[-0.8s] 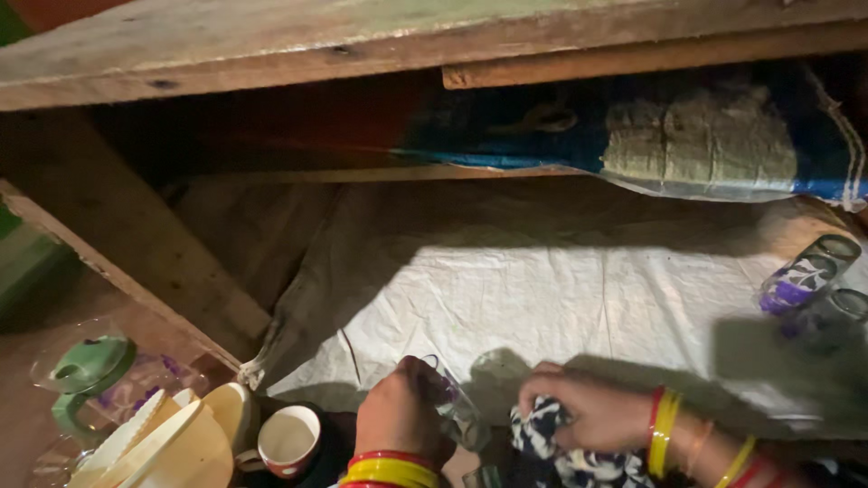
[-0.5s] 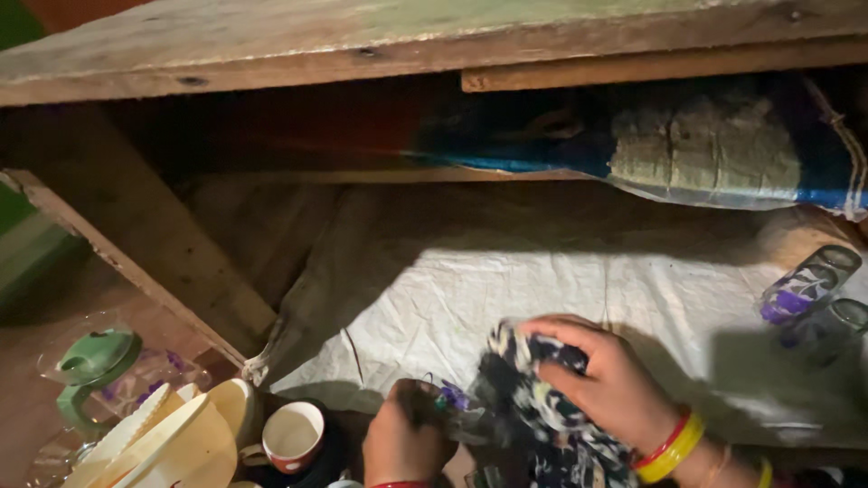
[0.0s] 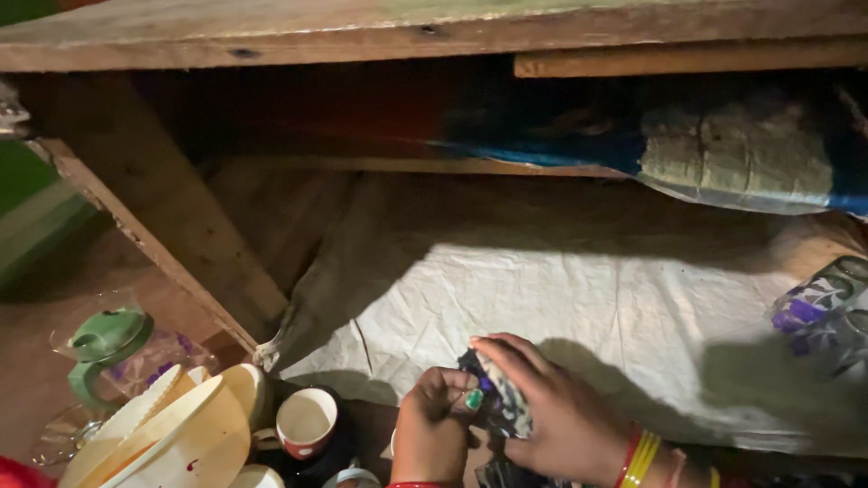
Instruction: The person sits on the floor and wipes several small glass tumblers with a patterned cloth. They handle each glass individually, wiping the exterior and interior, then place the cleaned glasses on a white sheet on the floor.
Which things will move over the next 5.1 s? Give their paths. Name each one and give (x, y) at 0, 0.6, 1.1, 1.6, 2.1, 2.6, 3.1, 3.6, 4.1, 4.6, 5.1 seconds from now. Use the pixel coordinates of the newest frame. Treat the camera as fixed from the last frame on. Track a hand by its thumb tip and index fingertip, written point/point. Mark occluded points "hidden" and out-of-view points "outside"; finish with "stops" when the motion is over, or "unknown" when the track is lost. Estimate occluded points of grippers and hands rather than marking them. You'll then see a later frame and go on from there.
glass tumbler with purple flowers: (486, 397) (493, 423) (504, 441) (477, 408) (494, 425) (503, 428) (491, 418) (473, 405) (519, 414) (462, 412) (489, 409)
black and white patterned cloth: (505, 409) (511, 418) (531, 424) (493, 402) (509, 425) (535, 439) (533, 440) (515, 430) (569, 478) (532, 425) (537, 418)
left hand: (473, 397)/(471, 390) (482, 410)/(496, 395) (482, 431)/(507, 428) (467, 405)/(478, 401) (490, 410)/(498, 408) (483, 413)/(502, 411) (468, 395)/(492, 395) (500, 402)/(466, 368) (534, 453)/(511, 368) (487, 434)/(463, 372) (497, 448)/(484, 373)
right hand: (506, 444)/(474, 342) (518, 449)/(484, 365) (529, 475)/(488, 380) (496, 446)/(465, 350) (519, 461)/(473, 361) (526, 476)/(479, 367) (512, 456)/(488, 397) (501, 463)/(486, 353) (531, 449)/(524, 425) (531, 417)/(526, 396) (519, 426)/(498, 358)

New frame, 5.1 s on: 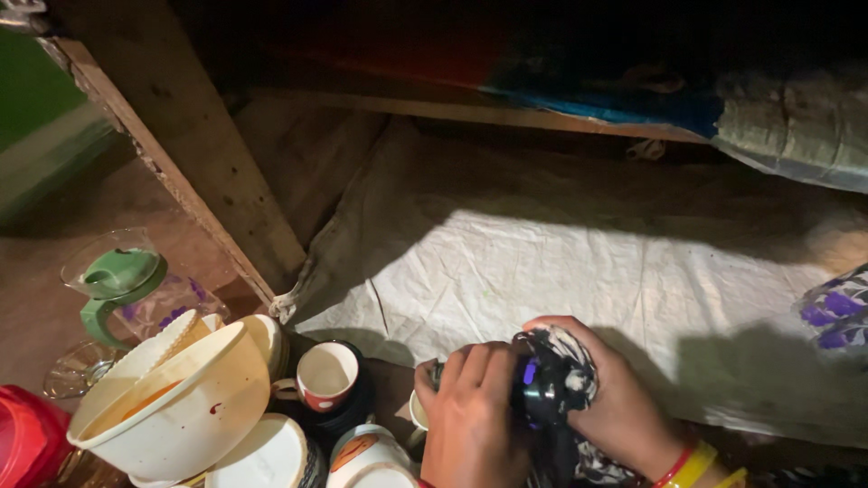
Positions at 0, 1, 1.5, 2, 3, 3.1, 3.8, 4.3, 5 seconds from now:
glass tumbler with purple flowers: (518, 382) (524, 414) (527, 405) (498, 428) (508, 416) (516, 391) (528, 412) (449, 347) (514, 405)
black and white patterned cloth: (566, 396) (576, 413) (582, 410) (549, 435) (562, 422) (570, 409) (594, 417) (552, 408) (585, 457)
left hand: (523, 422)/(516, 345) (514, 422)/(505, 376) (504, 411)/(502, 368) (490, 446)/(491, 393) (492, 436)/(490, 393) (490, 413)/(483, 376) (500, 413)/(501, 365) (481, 371)/(435, 318) (456, 345)/(538, 372)
right hand: (545, 402)/(528, 333) (538, 405)/(539, 364) (538, 410)/(543, 352) (533, 464)/(524, 404) (529, 429)/(527, 374) (531, 396)/(527, 348) (541, 409)/(544, 360) (535, 413)/(530, 337) (530, 401)/(503, 361)

